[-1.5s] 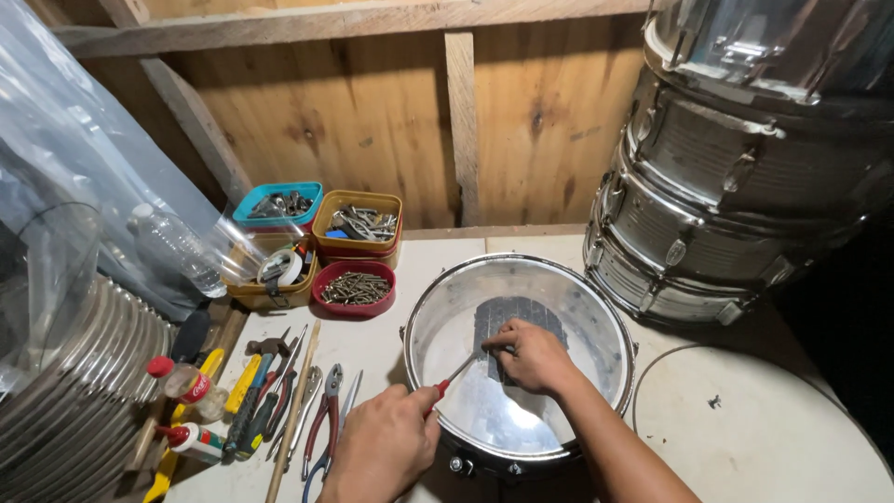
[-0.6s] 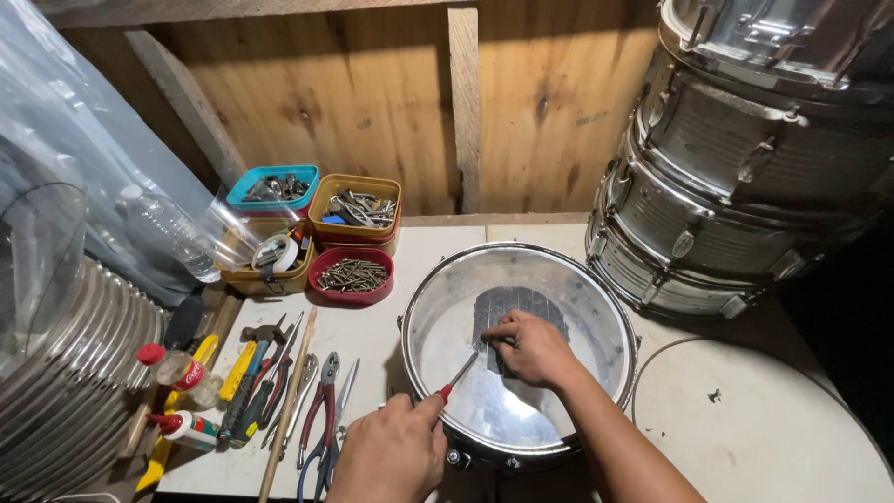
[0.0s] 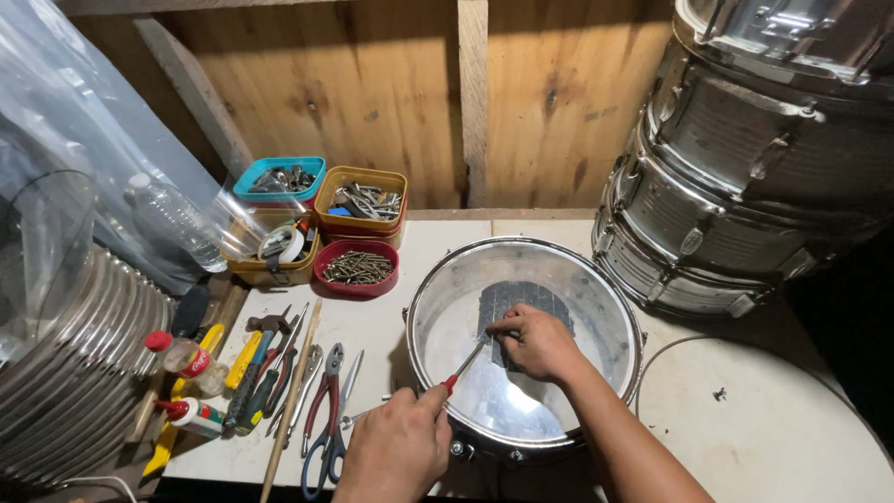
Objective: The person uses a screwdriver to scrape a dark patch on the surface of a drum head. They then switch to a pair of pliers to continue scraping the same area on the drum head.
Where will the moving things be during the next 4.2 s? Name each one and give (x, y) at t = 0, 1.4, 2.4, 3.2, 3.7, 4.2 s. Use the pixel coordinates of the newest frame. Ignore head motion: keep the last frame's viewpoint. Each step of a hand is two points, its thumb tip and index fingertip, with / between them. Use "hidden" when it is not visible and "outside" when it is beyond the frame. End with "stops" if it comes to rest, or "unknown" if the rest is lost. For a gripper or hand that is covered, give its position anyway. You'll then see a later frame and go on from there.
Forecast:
left hand: (442, 419)/(445, 388) (457, 417)/(454, 388) (449, 429)/(446, 393) (456, 436)/(455, 397) (451, 427)/(456, 407) (452, 423)/(441, 399)

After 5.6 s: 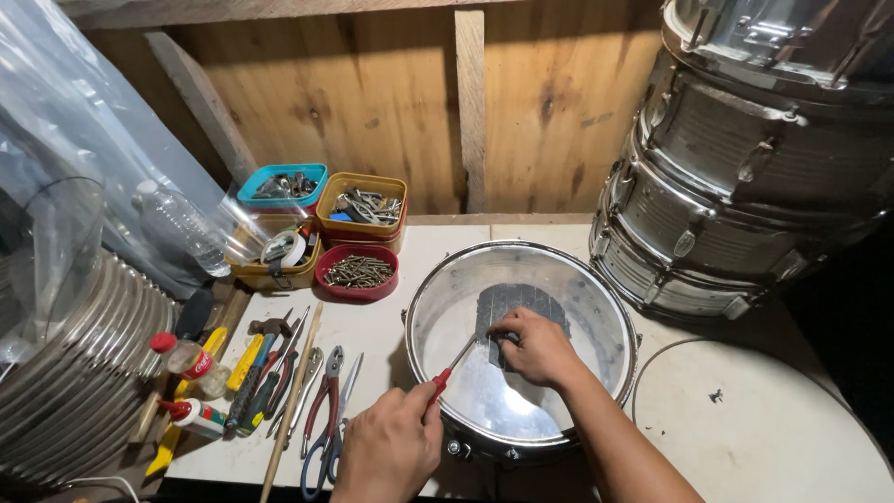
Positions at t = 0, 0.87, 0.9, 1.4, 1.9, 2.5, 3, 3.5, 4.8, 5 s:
red-handled screwdriver: (441, 380) (453, 383) (453, 383) (442, 391) (448, 382) (441, 390) (443, 384) (404, 384) (397, 401) (420, 383)
left hand: (436, 410)/(433, 384) (448, 413)/(440, 402) (447, 413)/(439, 403) (439, 420)/(437, 400) (442, 412)/(438, 397) (438, 420)/(438, 393) (438, 412)/(436, 393) (398, 410)/(395, 395) (407, 407)/(405, 409) (419, 400)/(419, 378)
right hand: (507, 341)/(487, 333) (503, 342)/(486, 334) (503, 342)/(486, 334) (503, 341)/(486, 334) (504, 343)/(486, 334) (504, 341)/(486, 334) (502, 342)/(486, 334) (503, 349)/(486, 338) (514, 354)/(501, 350) (524, 350)/(510, 341)

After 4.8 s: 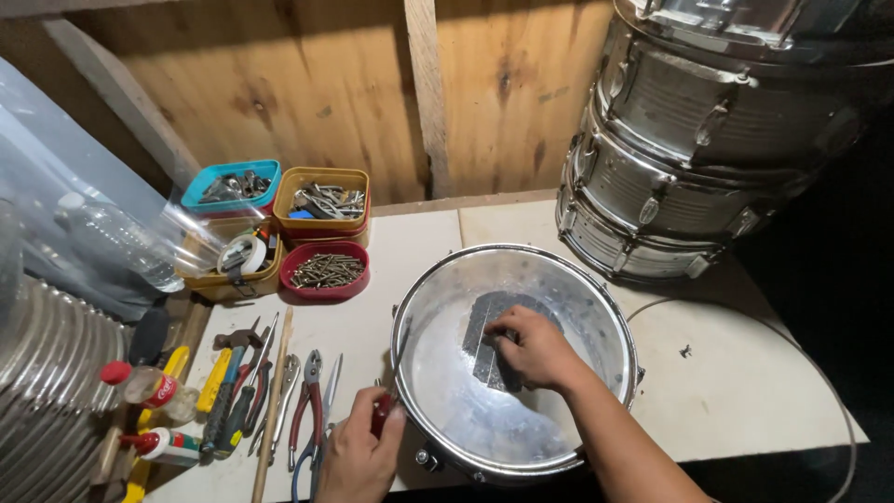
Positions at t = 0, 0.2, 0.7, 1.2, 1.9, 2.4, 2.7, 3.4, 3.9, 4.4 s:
red-handled screwdriver: (386, 401) (408, 379) (402, 393) (400, 391) (406, 385) (404, 396) (407, 393) (412, 402) stops
left hand: (397, 406)/(395, 407) (409, 397)/(406, 375) (422, 395)/(443, 361) (418, 388)/(440, 366) (429, 370)/(440, 371) (429, 383)/(444, 378) (432, 379)/(444, 384) (429, 386)/(446, 363) (434, 390)/(443, 387) (443, 383)/(451, 380)
right hand: (498, 338)/(485, 335) (507, 332)/(492, 325) (488, 350)/(478, 341) stops

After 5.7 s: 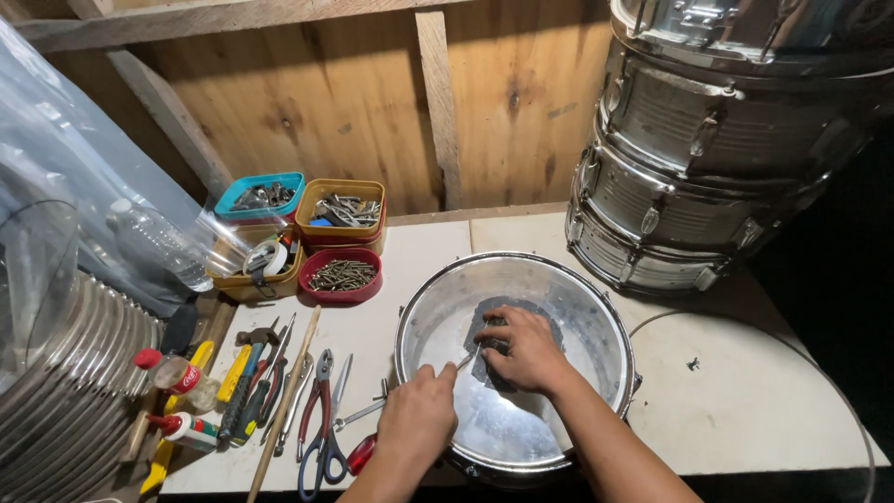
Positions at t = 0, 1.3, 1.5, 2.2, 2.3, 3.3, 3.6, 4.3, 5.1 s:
left hand: (434, 394)/(448, 374) (423, 394)/(429, 359) stops

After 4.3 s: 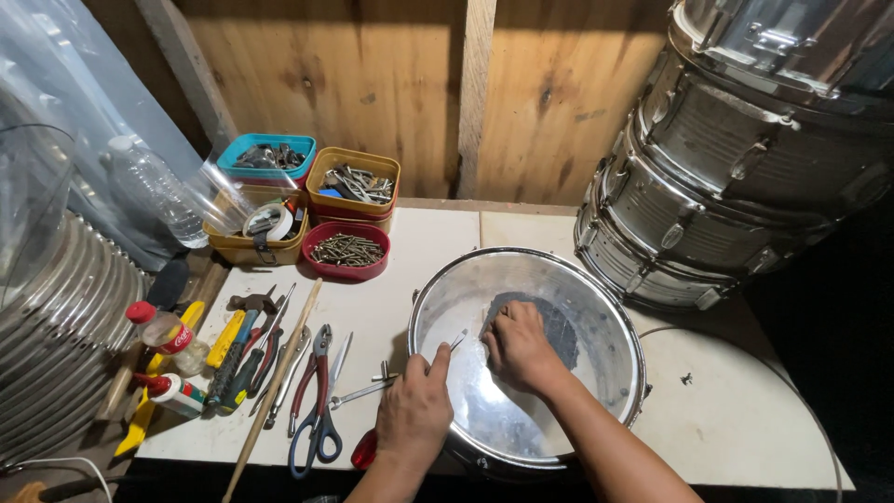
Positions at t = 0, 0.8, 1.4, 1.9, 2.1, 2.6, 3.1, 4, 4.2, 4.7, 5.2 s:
left hand: (435, 382)/(444, 345) (434, 381)/(443, 344) (435, 381)/(444, 346) (434, 381)/(444, 345) (434, 382)/(444, 344) (434, 381)/(443, 344) (435, 381)/(444, 344) (436, 380)/(444, 345) (434, 380)/(444, 344) (432, 382)/(442, 344) (455, 383)/(461, 377)

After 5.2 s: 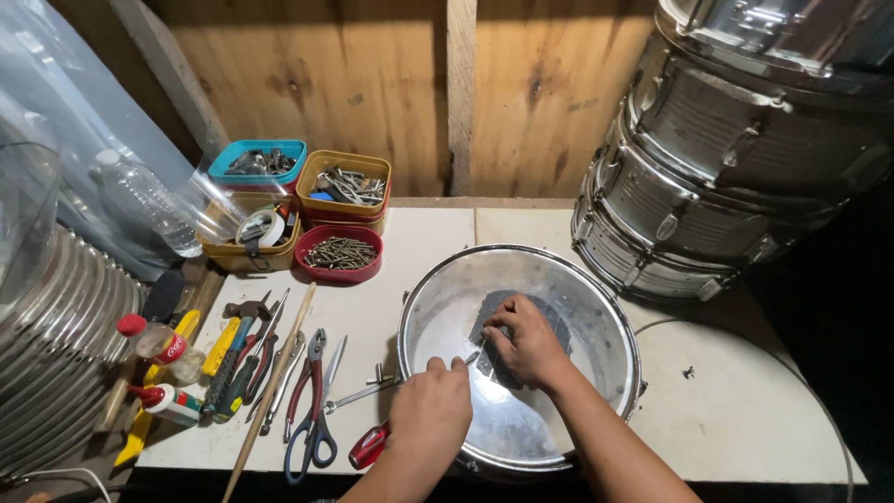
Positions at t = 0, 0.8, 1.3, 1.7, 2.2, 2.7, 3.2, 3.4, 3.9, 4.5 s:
red-handled screwdriver: (418, 405) (427, 398) (418, 396) (415, 397) (418, 388) (417, 392) (410, 386) (410, 380) (415, 384) (403, 398)
left hand: (446, 387)/(453, 380) (457, 375)/(457, 368) (442, 375)/(451, 359) (439, 378)/(447, 371) (451, 364)/(456, 369) (443, 372)/(452, 369) (440, 364)/(445, 369) (441, 361)/(449, 369) (437, 369)/(458, 347) (425, 377)/(439, 348)

